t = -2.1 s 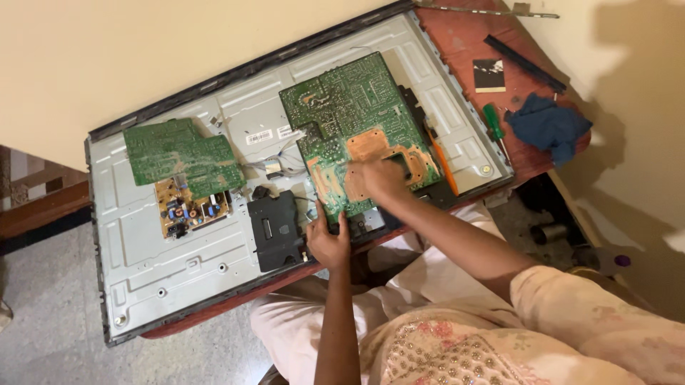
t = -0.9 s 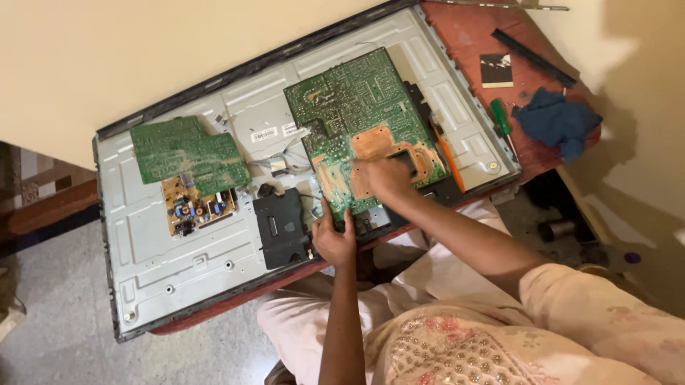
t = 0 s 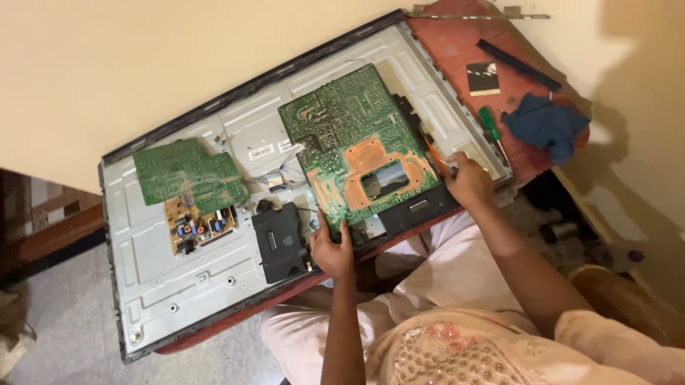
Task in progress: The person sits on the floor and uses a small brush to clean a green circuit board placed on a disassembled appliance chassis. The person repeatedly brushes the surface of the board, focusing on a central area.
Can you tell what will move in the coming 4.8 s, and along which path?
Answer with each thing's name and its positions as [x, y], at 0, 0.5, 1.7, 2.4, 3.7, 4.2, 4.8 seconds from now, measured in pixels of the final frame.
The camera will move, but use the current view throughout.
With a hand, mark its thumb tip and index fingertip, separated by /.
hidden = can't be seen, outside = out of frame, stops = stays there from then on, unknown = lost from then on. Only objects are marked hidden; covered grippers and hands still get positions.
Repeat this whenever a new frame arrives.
orange toothbrush: [438, 158] [373, 197] [331, 214] [340, 214] [442, 168] stops
left hand: [343, 222]/[318, 211] [346, 223]/[321, 212] [343, 225]/[316, 211] [344, 223]/[303, 213] [342, 224]/[314, 214] stops
right hand: [448, 173]/[455, 160] [374, 207]/[366, 196] [356, 227]/[340, 214] [359, 224]/[350, 212] [355, 189]/[339, 181] [350, 189]/[337, 184] [356, 186]/[341, 180]

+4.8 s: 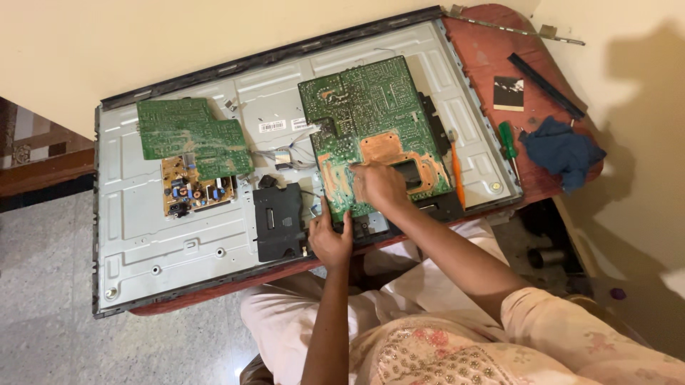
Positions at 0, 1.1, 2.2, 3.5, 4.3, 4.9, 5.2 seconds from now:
small thin metal tool: [354, 166] hidden hidden hidden hidden hidden [365, 131]
right hand: [366, 175]/[351, 167] [368, 168]/[359, 163] [385, 167]/[364, 160] [376, 154]/[371, 153] [368, 147]/[367, 143] [369, 138]/[361, 131] [374, 131]/[363, 131]

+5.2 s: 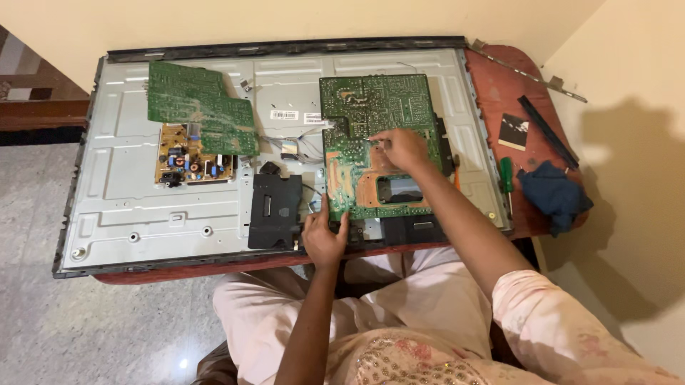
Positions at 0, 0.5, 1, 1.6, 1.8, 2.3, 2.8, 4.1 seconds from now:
small thin metal tool: [374, 141] [343, 140] [375, 138] hidden hidden hidden hidden [359, 167]
right hand: [382, 143]/[371, 141] [353, 142]/[337, 139] [380, 146]/[371, 137] [374, 145]/[367, 141] [377, 148]/[368, 141] [375, 148]/[365, 140] [376, 147]/[366, 139] [374, 177]/[361, 167]

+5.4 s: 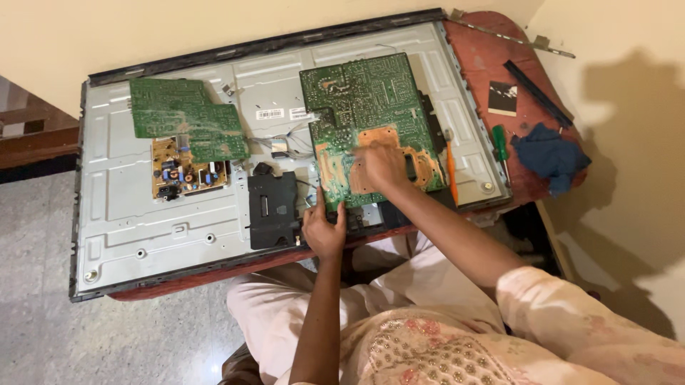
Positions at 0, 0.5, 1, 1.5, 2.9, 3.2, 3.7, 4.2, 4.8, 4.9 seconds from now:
right hand: [367, 156]/[354, 151] [367, 151]/[355, 145] [364, 155]/[352, 148] [360, 159]/[353, 150] [361, 159]/[346, 155] [359, 157]/[346, 152] [360, 157]/[345, 149] [362, 165]/[351, 157] [381, 167]/[361, 158] [373, 168]/[358, 159]

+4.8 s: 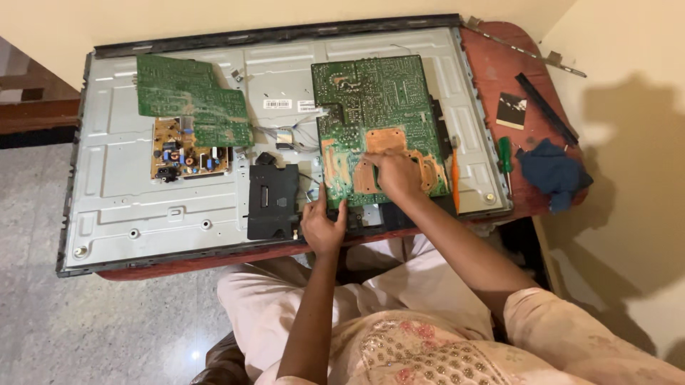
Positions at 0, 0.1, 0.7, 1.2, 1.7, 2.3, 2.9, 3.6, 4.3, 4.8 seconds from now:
right hand: [384, 167]/[365, 157] [377, 168]/[362, 158] [359, 168]/[348, 158] [358, 168]/[343, 159] [363, 165]/[348, 156] [372, 161]/[359, 156] [374, 165]/[361, 157] [368, 160]/[359, 157] [366, 157]/[353, 153] [370, 156]/[355, 153]

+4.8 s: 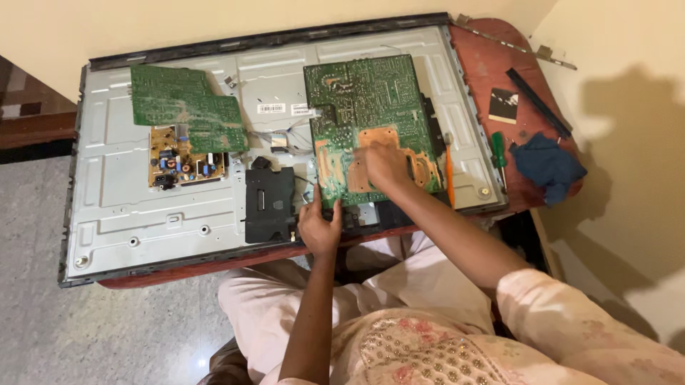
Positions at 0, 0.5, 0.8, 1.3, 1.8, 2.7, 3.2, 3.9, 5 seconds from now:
orange toothbrush: [449, 172] [449, 172] [449, 172] [449, 172] [469, 163] [389, 183] [477, 158] [428, 164] [447, 176]
small thin metal tool: hidden hidden hidden [471, 173] hidden hidden hidden hidden [359, 164]
right hand: [370, 158]/[354, 154] [375, 152]/[360, 141] [384, 161]/[372, 154] [458, 176]/[465, 177] [463, 180]/[472, 165] [391, 186]/[384, 171] [473, 175]/[475, 159] [434, 176]/[423, 151] [374, 167]/[358, 165]

